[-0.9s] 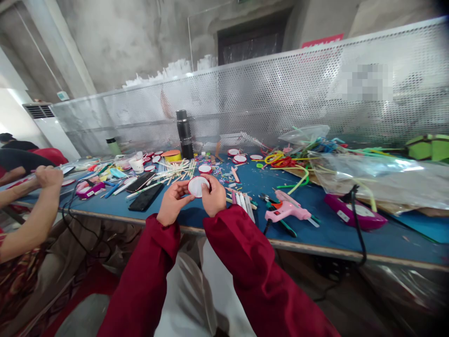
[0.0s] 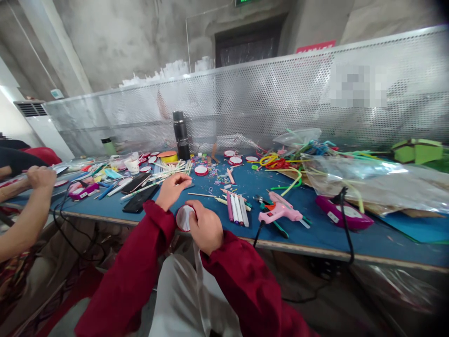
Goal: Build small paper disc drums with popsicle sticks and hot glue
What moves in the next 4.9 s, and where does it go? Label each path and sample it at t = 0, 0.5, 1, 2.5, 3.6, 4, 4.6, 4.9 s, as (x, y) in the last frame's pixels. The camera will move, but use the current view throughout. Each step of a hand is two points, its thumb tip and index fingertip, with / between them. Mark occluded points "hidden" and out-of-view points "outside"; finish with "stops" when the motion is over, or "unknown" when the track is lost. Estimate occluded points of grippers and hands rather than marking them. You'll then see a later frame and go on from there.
white paper disc drum with red rim: (185, 218) (186, 217) (188, 213) (195, 204) (199, 199) (197, 201) stops
left hand: (193, 182)/(192, 181) (210, 190)/(208, 188) (197, 179)/(197, 177) (193, 193)/(191, 189) (191, 196)/(192, 196) (195, 197)/(195, 191) (195, 198)/(193, 194) (196, 198)/(194, 195)
right hand: (194, 213)/(187, 203) (194, 212)/(189, 203) (197, 210)/(191, 201) (196, 194)/(194, 193) (200, 189)/(200, 190) (201, 191)/(198, 184) (197, 194)/(187, 191) (197, 194)/(188, 193)

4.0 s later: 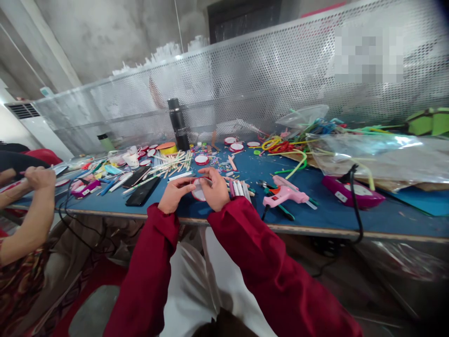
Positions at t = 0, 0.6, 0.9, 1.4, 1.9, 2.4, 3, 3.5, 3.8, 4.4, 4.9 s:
white paper disc drum with red rim: (199, 190) (196, 192) (197, 191) (203, 185) (208, 182) (207, 182) (205, 184) (200, 189) stops
left hand: (196, 186)/(196, 180) (197, 187)/(195, 184) (197, 187)/(196, 185) (200, 187)/(195, 193) (209, 202)/(212, 203) (208, 204)/(216, 200) (203, 200)/(211, 196) (193, 183)/(200, 175) (194, 179)/(200, 174) (193, 181)/(200, 175) (192, 189)/(199, 186)
right hand: (202, 180)/(199, 173) (198, 183)/(188, 181) (198, 183)/(189, 182) (208, 176)/(201, 173) (213, 173)/(209, 169) (213, 173)/(209, 169) (210, 175)/(207, 170) (204, 179)/(203, 178) stops

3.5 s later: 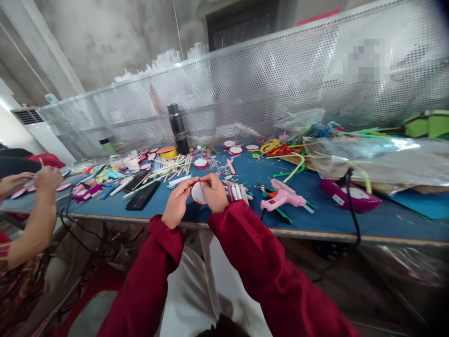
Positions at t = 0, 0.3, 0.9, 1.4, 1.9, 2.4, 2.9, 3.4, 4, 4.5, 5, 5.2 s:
white paper disc drum with red rim: (199, 193) (198, 193) (198, 193) (199, 192) (201, 187) (192, 190) (191, 192) (191, 193) (191, 193) (200, 183) stops
left hand: (192, 187)/(199, 179) (192, 183)/(199, 178) (191, 185)/(198, 179) (191, 192)/(198, 189) (189, 178)/(197, 179) (188, 176)/(191, 179) (185, 178)/(186, 182) (185, 178)/(184, 183) (185, 176)/(185, 184) (202, 195)/(197, 173) (204, 196)/(199, 174) (204, 194)/(200, 175)
right hand: (203, 183)/(201, 181) (202, 183)/(201, 181) (202, 182)/(201, 181) (204, 182)/(202, 180) (206, 181)/(204, 176) (195, 185)/(194, 182) (194, 189)/(191, 184) (193, 189)/(190, 185) (194, 189)/(191, 185) (204, 180)/(203, 174) stops

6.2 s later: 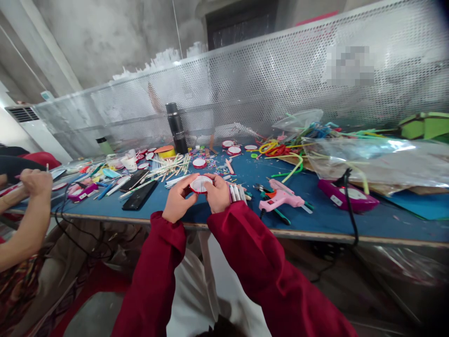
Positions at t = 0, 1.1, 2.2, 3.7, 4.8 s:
white paper disc drum with red rim: (201, 184) (192, 185) (184, 204) (185, 206) (190, 199)
left hand: (200, 194)/(201, 177) (194, 186)/(188, 177) (181, 171)/(183, 171) (206, 168)/(202, 170) (189, 185)/(188, 187)
right hand: (205, 183)/(204, 176) (197, 184)/(196, 183) (189, 199)/(184, 192) (190, 201)/(185, 198) (191, 190)/(191, 189)

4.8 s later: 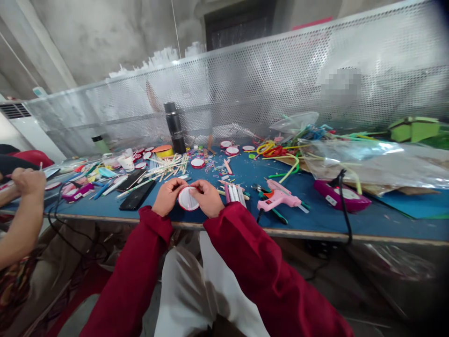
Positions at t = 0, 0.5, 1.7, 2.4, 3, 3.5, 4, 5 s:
white paper disc drum with red rim: (189, 198) (192, 199) (191, 197) (191, 197) (193, 197) (188, 201) (190, 202) (205, 188)
left hand: (188, 185)/(187, 187) (190, 186)/(188, 189) (189, 189)/(191, 190) (183, 190)/(181, 196) (175, 183)/(184, 182) (187, 195)/(188, 192) (191, 196)/(185, 200) (209, 203)/(203, 204)
right hand: (190, 190)/(190, 188) (192, 191)/(193, 190) (192, 188)/(193, 190) (189, 187)/(192, 192) (190, 188)/(193, 183) (186, 192)/(186, 185) (189, 191)/(184, 189) (211, 178)/(211, 176)

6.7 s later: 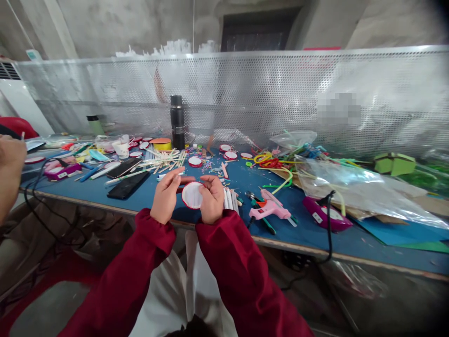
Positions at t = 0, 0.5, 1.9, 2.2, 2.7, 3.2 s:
left hand: (183, 174)/(185, 168) (198, 186)/(198, 184) (207, 210)/(202, 178) (205, 208)/(200, 177) (201, 207)/(197, 176) (200, 206)/(198, 179)
right hand: (199, 186)/(202, 180) (201, 183)/(199, 179) (213, 190)/(209, 179) stops

